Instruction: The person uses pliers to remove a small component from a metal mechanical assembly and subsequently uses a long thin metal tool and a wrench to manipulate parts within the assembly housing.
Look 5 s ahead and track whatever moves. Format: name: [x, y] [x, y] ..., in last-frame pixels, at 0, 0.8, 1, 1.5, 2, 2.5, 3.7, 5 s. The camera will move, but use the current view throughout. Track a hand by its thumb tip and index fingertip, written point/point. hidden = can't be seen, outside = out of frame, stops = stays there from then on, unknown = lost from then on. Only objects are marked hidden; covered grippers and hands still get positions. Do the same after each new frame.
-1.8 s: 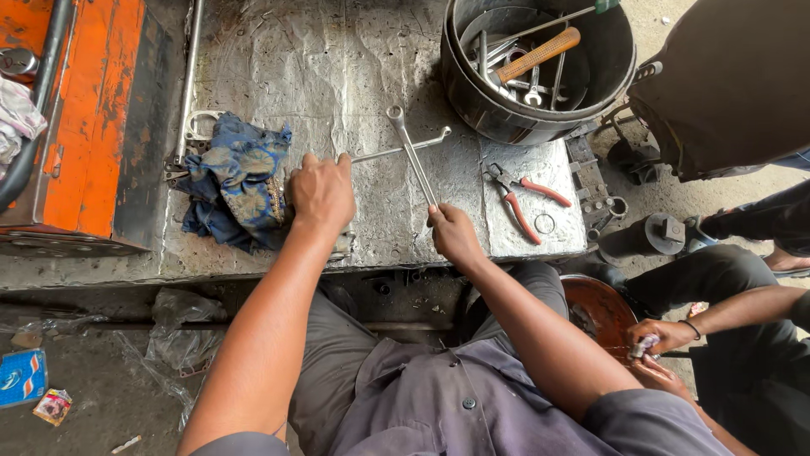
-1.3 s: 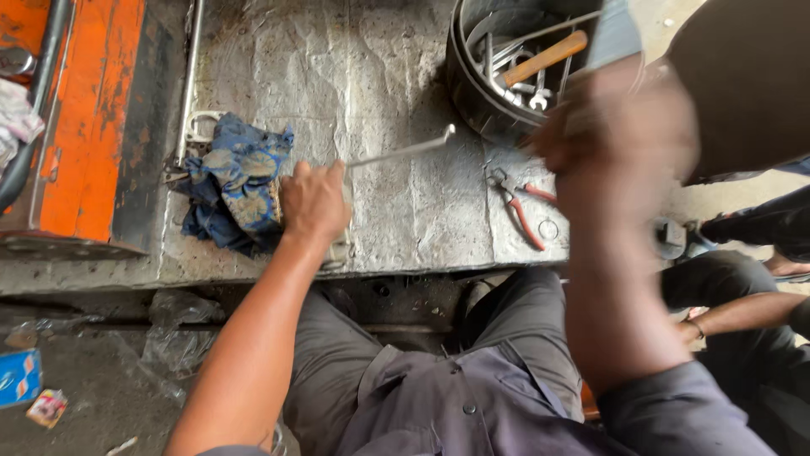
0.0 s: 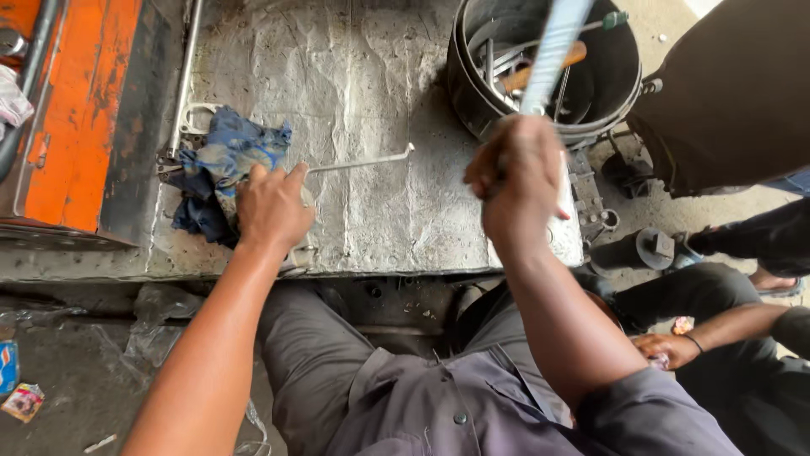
large ring wrench: [548, 70] [458, 166] [440, 147] [440, 147] [440, 147] [440, 147] [476, 173] [456, 129]
slim offset ring wrench: [358, 163] [369, 169] [413, 179] [435, 163] [436, 178] [431, 170] [414, 148] [387, 170]
grey metal assembly housing: [296, 247] [300, 244] [346, 250] [354, 246] [354, 251] [348, 247] [351, 247] [328, 253]
left hand: [303, 203]/[303, 164] [313, 199]/[317, 163] [360, 211]/[361, 174] [377, 219]/[367, 155] [377, 216]/[367, 181] [360, 219]/[366, 175] [350, 206]/[354, 166] [338, 213]/[336, 180]
right hand: [523, 136]/[493, 156] [462, 187]/[472, 193] [446, 184]/[445, 164] [419, 167]/[416, 172] [416, 178]/[412, 179] [410, 173]/[408, 178] [477, 204]/[476, 211] [461, 210]/[452, 217]

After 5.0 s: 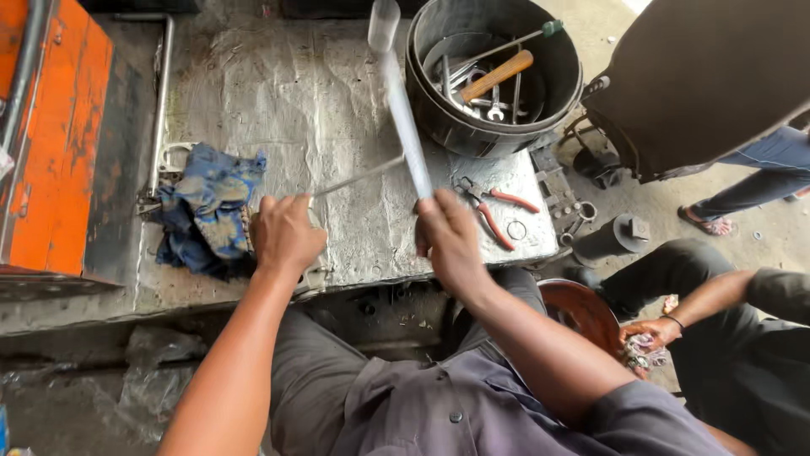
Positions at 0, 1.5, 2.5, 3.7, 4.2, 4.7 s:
large ring wrench: [406, 127] [417, 185] [428, 176] stops
slim offset ring wrench: [358, 177] [351, 195] [357, 164] [380, 186] [379, 193] [379, 197]
right hand: [428, 205]/[421, 214] [426, 206]/[426, 217] [339, 179]/[353, 183] [357, 194]/[373, 199] [358, 194]/[359, 195] [361, 196]/[357, 199]

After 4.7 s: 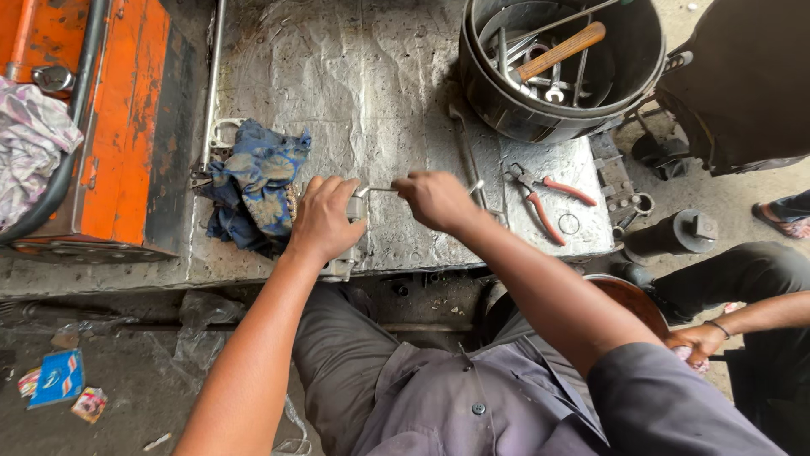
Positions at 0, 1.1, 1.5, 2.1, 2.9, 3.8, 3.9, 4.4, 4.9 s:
large ring wrench: [470, 162] [470, 162] [470, 162] [470, 162] [470, 162] [470, 162] [470, 162] [470, 162] [497, 182]
slim offset ring wrench: [418, 189] [402, 193] [415, 198] [424, 259] [462, 172] [453, 160] [457, 163] [461, 173] [455, 155]
grey metal assembly housing: [344, 251] [341, 253] [330, 240] [387, 237] [398, 222] [396, 227] stops
left hand: [358, 220]/[351, 184] [359, 221]/[347, 174] [306, 196]/[297, 205] [398, 225]/[383, 196] [410, 223]/[396, 171] [409, 221]/[383, 180] [407, 220]/[392, 172] [416, 218]/[401, 172] [403, 215]/[393, 169]
right hand: [400, 187]/[395, 189] [398, 182]/[396, 184] [408, 208]/[409, 214] [395, 248]/[402, 238] [456, 171]/[446, 173] [433, 169]/[425, 177] [437, 167]/[422, 174] [454, 213]/[448, 205] [490, 211]/[494, 209]

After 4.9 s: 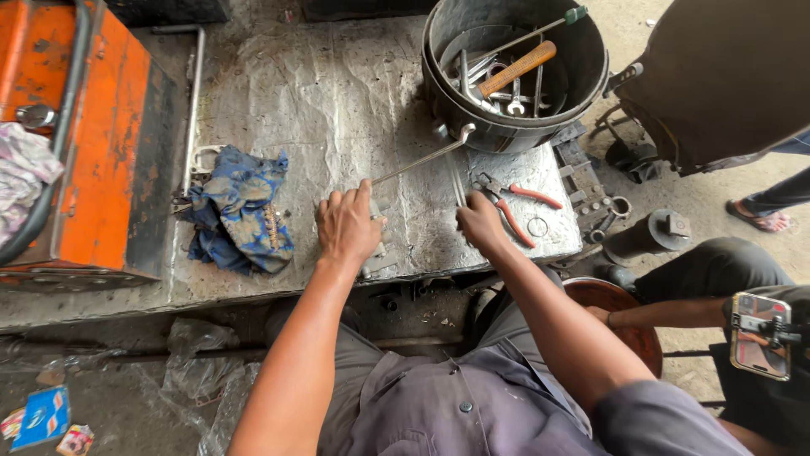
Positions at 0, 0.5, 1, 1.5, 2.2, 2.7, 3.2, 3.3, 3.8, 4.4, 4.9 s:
large ring wrench: [457, 181] [480, 132] [437, 184] [752, 57] [688, 130] [536, 97] [446, 78] [521, 53] [440, 94] [515, 139] [414, 200]
slim offset ring wrench: [420, 161] [408, 157] [411, 178] [393, 159] [393, 161] [388, 159] [388, 157] [389, 165] [393, 175] [393, 175] [383, 182]
grey metal assembly housing: [373, 237] [367, 242] [343, 241] [346, 244] [348, 245] [343, 247] [355, 245] [345, 252] [353, 252] stops
left hand: [376, 222]/[363, 179] [372, 223]/[353, 182] [366, 223]/[356, 190] [356, 221]/[342, 186] [358, 222]/[343, 186] [356, 221]/[341, 184] [358, 224]/[339, 187] [357, 224]/[341, 187] [361, 229]/[344, 195] stops
right hand: [462, 213]/[465, 211] [484, 184]/[484, 188] [453, 205]/[459, 216] [521, 128]/[499, 150] [509, 149]/[493, 162] [531, 117]/[511, 139] [469, 139]/[462, 154] [522, 115]/[497, 134] [469, 154]/[459, 178] [449, 200]/[449, 220] [436, 203]/[434, 226]

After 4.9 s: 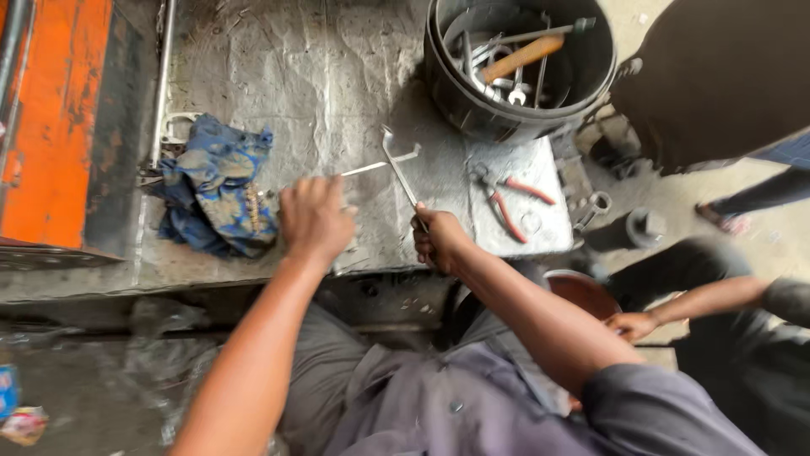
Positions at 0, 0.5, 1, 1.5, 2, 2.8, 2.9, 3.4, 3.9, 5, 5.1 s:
large ring wrench: [406, 187] [443, 154] [435, 164] [435, 164] [435, 164] [487, 187] [459, 171] [403, 166] [426, 138] [431, 161] [431, 161]
slim offset ring wrench: [375, 166] [372, 166] [378, 175] [378, 150] [383, 156] [381, 145] [384, 146] [386, 147] [384, 151] [380, 178] [378, 178]
right hand: [429, 192]/[424, 217] [452, 179]/[454, 195] [381, 177]/[372, 172] [369, 154]/[374, 156] [382, 163]/[369, 160] [463, 236]/[466, 236] [455, 228]/[458, 236] [413, 209]/[414, 232] [423, 202]/[420, 224] [409, 177]/[401, 164] [380, 183]/[373, 173]

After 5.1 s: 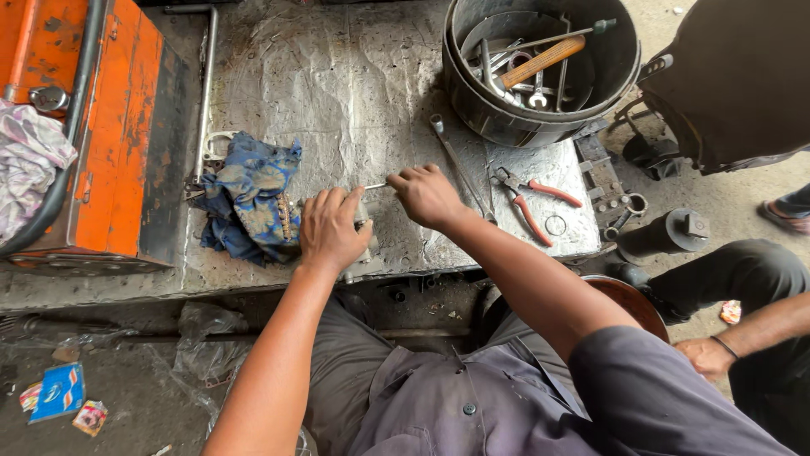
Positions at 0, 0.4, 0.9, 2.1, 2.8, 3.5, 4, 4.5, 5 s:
slim offset ring wrench: [402, 182] [403, 157] [401, 165] [410, 186] [409, 176] [432, 195] [452, 228] [452, 180] [434, 157]
grey metal assembly housing: [358, 237] [358, 230] [358, 235] [357, 237] [357, 236] [342, 237] [378, 238] [385, 229] [385, 228]
left hand: [367, 222]/[355, 182] [364, 221]/[340, 169] [362, 220]/[344, 182] [363, 218]/[342, 175] [361, 219]/[345, 175] [328, 203]/[290, 202] [399, 223]/[363, 200] [404, 213]/[364, 177] [406, 214]/[362, 169]
right hand: [404, 188]/[397, 178] [393, 160]/[395, 162] [391, 174]/[390, 176] [406, 184]/[396, 185] [403, 176]/[395, 180] [422, 193]/[426, 199] [448, 235]/[451, 227] [447, 181]/[440, 177] [431, 161]/[413, 168]

